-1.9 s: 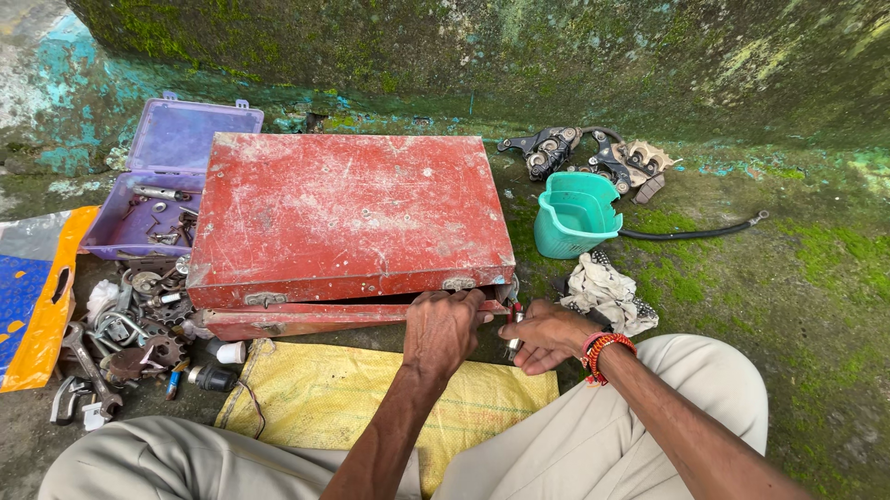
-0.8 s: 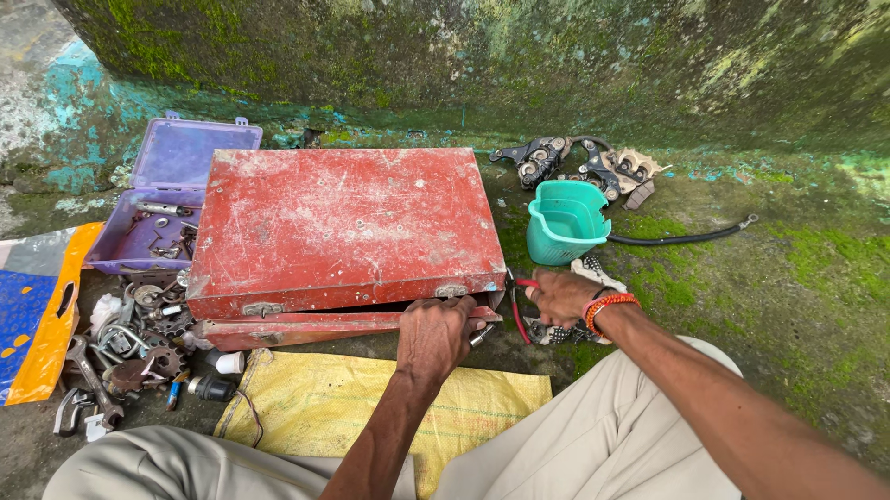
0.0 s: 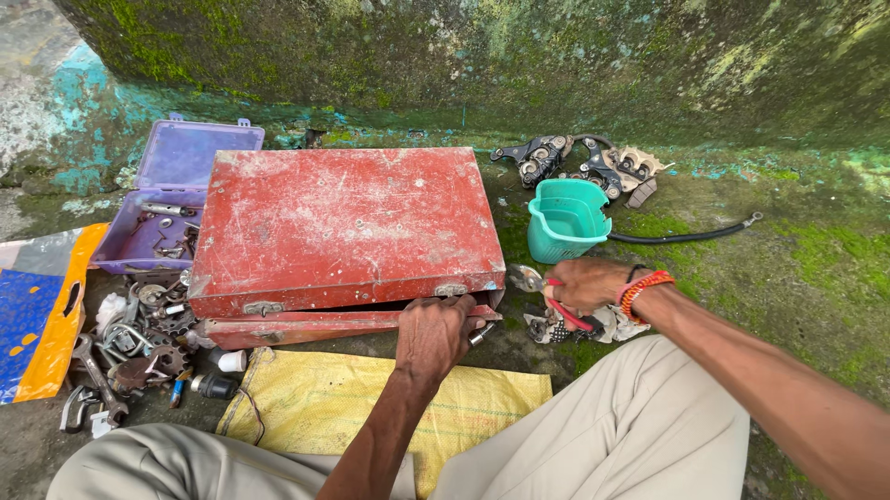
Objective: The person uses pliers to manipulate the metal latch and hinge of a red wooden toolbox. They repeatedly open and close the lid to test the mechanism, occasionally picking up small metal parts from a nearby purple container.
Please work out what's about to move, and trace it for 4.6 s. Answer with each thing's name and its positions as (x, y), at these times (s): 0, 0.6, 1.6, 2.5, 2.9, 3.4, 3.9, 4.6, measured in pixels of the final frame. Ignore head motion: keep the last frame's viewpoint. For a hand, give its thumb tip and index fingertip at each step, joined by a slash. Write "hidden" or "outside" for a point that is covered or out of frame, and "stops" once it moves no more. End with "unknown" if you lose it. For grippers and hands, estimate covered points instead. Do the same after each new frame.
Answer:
red metal toolbox: (346, 246) (354, 243) (359, 239) stops
red-handled pliers: (548, 292) (541, 310) (541, 300) (544, 306) (548, 308) (539, 293) (540, 288) (548, 300)
left hand: (482, 320)/(466, 309) (483, 317)/(467, 307) (486, 319)/(470, 308) (486, 313)/(470, 303) (490, 315)/(473, 304) (491, 313)/(475, 295) stops
right hand: (548, 290)/(563, 305) (543, 315)/(551, 327) (541, 331)/(584, 302) (533, 329)/(594, 322) (533, 324)/(578, 343) (527, 302)/(551, 325) (541, 319)/(578, 299) (535, 326)/(578, 333)

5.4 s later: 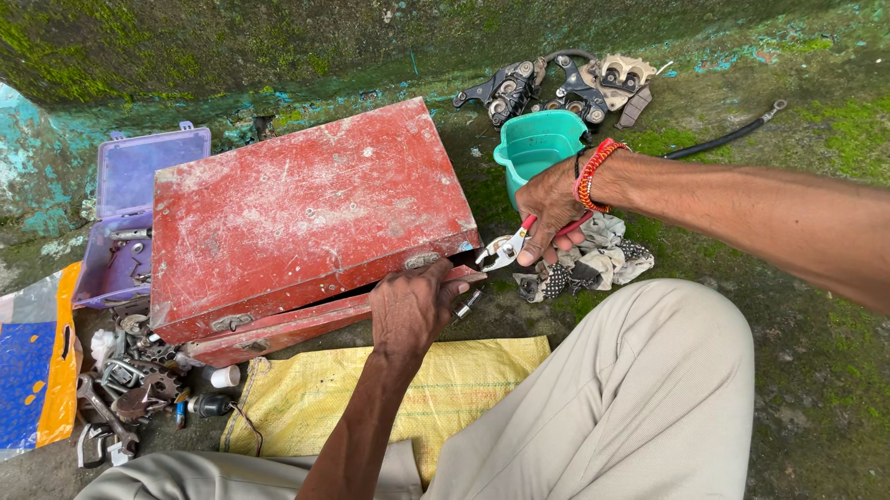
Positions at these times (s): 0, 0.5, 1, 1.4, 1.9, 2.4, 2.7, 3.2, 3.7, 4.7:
red-handled pliers: (517, 240) (512, 240) (513, 241) (512, 242) (525, 262) (509, 246) (512, 245) (511, 244) (504, 236) (500, 233)
left hand: (468, 286)/(447, 268) (468, 288)/(447, 267) (469, 288)/(446, 268) (468, 287)/(447, 267) (469, 283)/(447, 262) (449, 255)/(431, 235) (453, 258)/(432, 238) (441, 254)/(438, 231) (487, 253)/(494, 256) (490, 233)/(511, 234)
right hand: (526, 268)/(560, 261) (521, 271)/(556, 258) (521, 270)/(560, 257) (521, 274)/(560, 246) (517, 289)/(563, 285) (497, 269)/(549, 275) (496, 268)/(553, 269) (498, 268)/(532, 255) (501, 263)/(529, 239) (506, 251)/(538, 253)

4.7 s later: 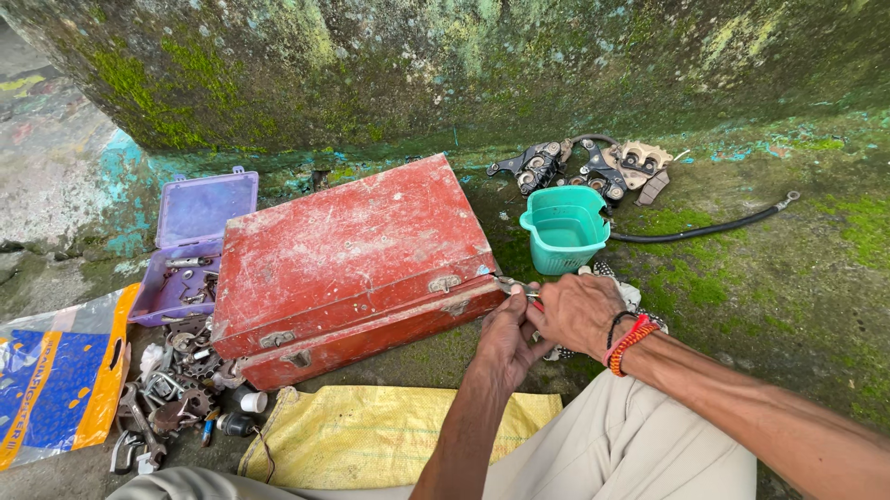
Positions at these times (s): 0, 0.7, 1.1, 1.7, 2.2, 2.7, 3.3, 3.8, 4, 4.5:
red metal toolbox: (353, 272) (355, 265) (347, 227) (345, 212) stops
red-handled pliers: (526, 290) (554, 278) (536, 271) (520, 269) (505, 276) (516, 280) (521, 282) (501, 285) (500, 286) (509, 288)
left hand: (516, 289)/(536, 292) (429, 280)/(432, 244) (356, 127)/(367, 105) (464, 293)/(437, 284) (468, 297)/(455, 238) (465, 285)/(469, 235) (471, 282)/(469, 242) (481, 286)/(468, 237) (477, 296)/(465, 231) (486, 287)/(451, 227)
right hand: (530, 307)/(560, 312) (553, 296)/(590, 318) (530, 281)/(554, 311) (513, 280)/(531, 313) (505, 291)/(521, 297) (521, 299)/(535, 317) (515, 291)/(529, 317) (499, 313)/(512, 320) (500, 312)/(508, 320) (506, 303)/(521, 317)

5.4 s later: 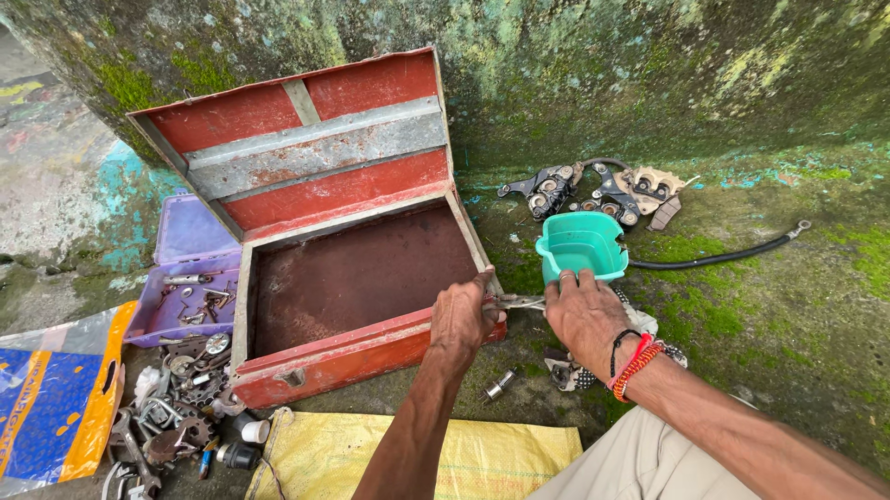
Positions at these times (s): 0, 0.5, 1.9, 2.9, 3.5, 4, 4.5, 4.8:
red-handled pliers: (531, 303) (526, 301) (510, 260) (541, 292) (522, 284) (521, 288) (527, 291) (525, 282)
left hand: (498, 317)/(489, 269) (498, 320)/(487, 275) (498, 323)/(472, 265) (501, 322)/(480, 303) stops
right hand: (581, 324)/(560, 286) (553, 297)/(556, 288) (503, 242)/(527, 223) (557, 305)/(572, 281) (541, 261)/(542, 249) (535, 265)/(549, 254) (552, 287)/(563, 282) (544, 283)/(555, 262)

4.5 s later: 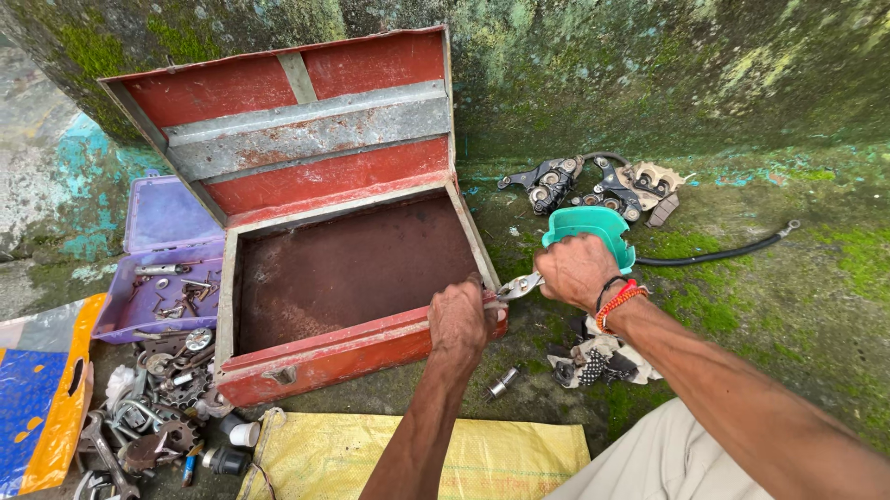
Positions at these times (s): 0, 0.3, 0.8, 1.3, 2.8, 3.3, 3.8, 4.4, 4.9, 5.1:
red-handled pliers: (528, 283) (526, 274) (513, 270) (562, 316) (532, 315) (530, 312) (544, 308) stops
left hand: (497, 313)/(479, 292) (501, 313)/(479, 293) (500, 319)/(482, 296) (495, 317)/(472, 297) (489, 319)/(492, 273) (493, 322)/(492, 257) (496, 330)/(479, 257) stops
right hand: (553, 279)/(565, 275) (545, 275)/(557, 254) (506, 258)/(522, 240) (539, 312)/(557, 352) (513, 333)/(509, 324) (516, 325)/(507, 324) (532, 318)/(517, 312) (534, 319)/(527, 308) (543, 309)/(542, 331) (546, 315)/(555, 328)

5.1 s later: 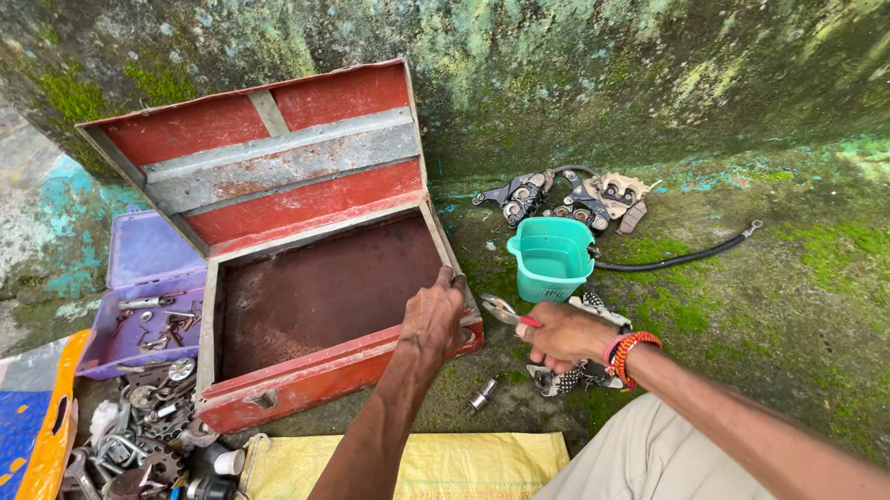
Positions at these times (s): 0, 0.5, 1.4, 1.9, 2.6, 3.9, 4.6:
red-handled pliers: (517, 318) (526, 310) (491, 273) (471, 273) (477, 269) (493, 292) (482, 297)
left hand: (457, 338)/(458, 279) (459, 338)/(459, 279) (488, 328)/(440, 263) (486, 323)/(439, 265) (488, 323)/(440, 265) (478, 324)/(443, 277) (482, 325)/(445, 278)
right hand: (517, 330)/(527, 342) (522, 312)/(544, 330) (508, 287)/(524, 291) (527, 308)/(505, 256) (511, 286)/(506, 259) (534, 302)/(507, 272) (514, 299)/(497, 268)

